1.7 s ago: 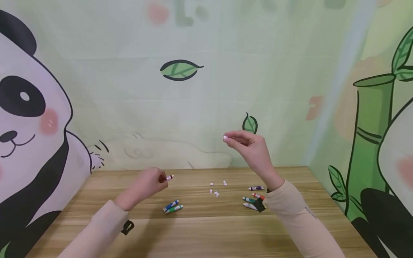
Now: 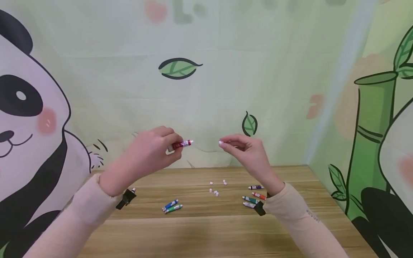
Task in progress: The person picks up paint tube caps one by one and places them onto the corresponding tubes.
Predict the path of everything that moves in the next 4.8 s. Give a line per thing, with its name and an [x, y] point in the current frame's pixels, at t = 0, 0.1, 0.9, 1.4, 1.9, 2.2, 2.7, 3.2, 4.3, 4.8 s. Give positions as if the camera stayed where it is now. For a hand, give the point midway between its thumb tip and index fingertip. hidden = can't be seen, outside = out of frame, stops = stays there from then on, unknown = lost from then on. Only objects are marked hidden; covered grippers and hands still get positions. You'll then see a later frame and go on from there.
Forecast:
red paint tube: [181, 145] [183, 146] [195, 155] [197, 158] [199, 159] [199, 160] [200, 160] [202, 161] stops
small white cap: [221, 143] [219, 145] [210, 152] [208, 157] [211, 158] [213, 159] [216, 159] [217, 160] stops
left hand: [181, 146] [182, 147] [193, 155] [192, 158] [196, 159] [199, 160] [201, 161] [204, 162] stops
right hand: [218, 143] [216, 144] [208, 152] [206, 157] [209, 157] [211, 156] [213, 160] stops

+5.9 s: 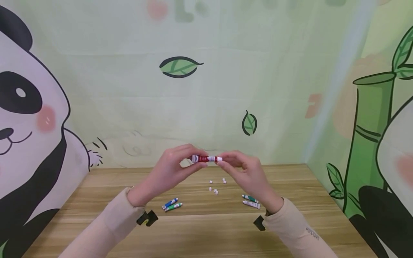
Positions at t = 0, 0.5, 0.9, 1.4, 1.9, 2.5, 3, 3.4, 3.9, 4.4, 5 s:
red paint tube: [205, 158] [204, 160] [195, 159] [172, 149] [156, 150] [121, 161] [119, 172] [120, 177] [121, 186] stops
small white cap: [220, 159] [219, 160] [209, 158] [183, 144] [166, 145] [131, 156] [127, 167] [125, 175] [126, 184] stops
left hand: [205, 160] [205, 161] [194, 160] [175, 152] [159, 150] [130, 159] [127, 169] [126, 176] [125, 183] [125, 189] [124, 189]
right hand: [216, 160] [214, 161] [210, 160] [218, 158] [222, 159] [224, 159] stops

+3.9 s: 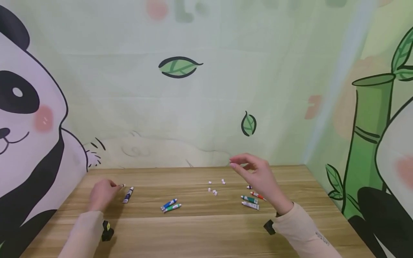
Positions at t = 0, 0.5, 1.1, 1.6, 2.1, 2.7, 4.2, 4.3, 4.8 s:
left hand: [124, 183] [124, 190] [122, 190] [122, 189] [123, 181] [143, 179] [172, 194] stops
right hand: [227, 161] [226, 161] [226, 161] [226, 161] [227, 162] [230, 162] [231, 163] [231, 164] [225, 171]

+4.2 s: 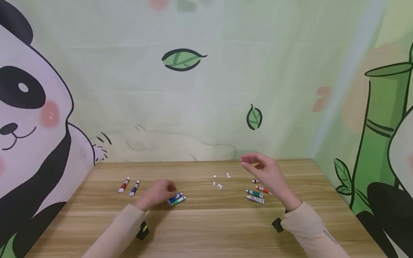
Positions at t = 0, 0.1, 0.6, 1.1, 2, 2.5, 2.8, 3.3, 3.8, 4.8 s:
bright blue paint tube: [176, 198] [176, 198] [177, 198] [178, 198] [178, 198] [178, 197] [178, 198] [179, 198] [179, 197] [175, 186]
small white cap: [221, 187] [221, 187] [221, 187] [221, 187] [221, 187] [220, 188] [220, 188] [220, 190] [222, 190] [229, 168]
small white cap: [219, 185] [219, 185] [219, 185] [219, 185] [219, 185] [219, 185] [219, 185] [215, 184] [220, 176] [220, 176]
right hand: [236, 158] [236, 159] [230, 166] [224, 174] [217, 182] [218, 185] [217, 185] [216, 185] [218, 186] [224, 165]

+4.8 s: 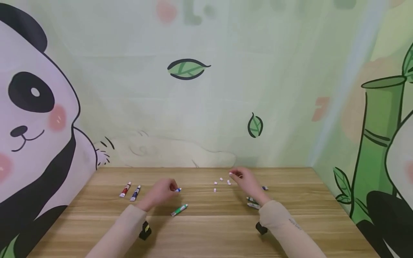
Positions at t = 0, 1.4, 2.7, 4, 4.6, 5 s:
bright blue paint tube: [176, 191] [178, 179] [202, 184] [203, 184] stops
small white cap: [230, 173] [240, 178] [216, 184] [215, 183] [216, 183] [219, 182]
left hand: [178, 187] [182, 177] [204, 182] [207, 182] stops
right hand: [225, 170] [233, 174] [212, 180] [212, 179] [213, 179] [216, 177]

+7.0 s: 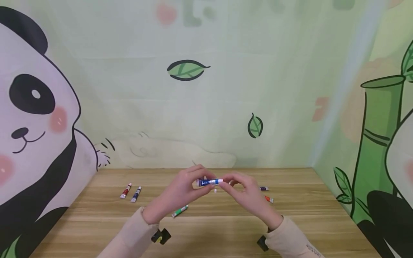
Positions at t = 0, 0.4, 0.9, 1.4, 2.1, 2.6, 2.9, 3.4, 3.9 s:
bright blue paint tube: [208, 182] [210, 183] [211, 183] [208, 186] [209, 185] [192, 174] [178, 168] [151, 162] [146, 167]
small white cap: [221, 181] [223, 182] [223, 183] [222, 185] [222, 184] [203, 169] [189, 163] [161, 154] [154, 160]
left hand: [211, 180] [208, 182] [209, 182] [207, 184] [205, 183] [190, 173] [177, 169] [154, 162] [149, 167]
right hand: [216, 178] [217, 180] [219, 181] [217, 183] [217, 181] [218, 175] [222, 173] [226, 172] [226, 172]

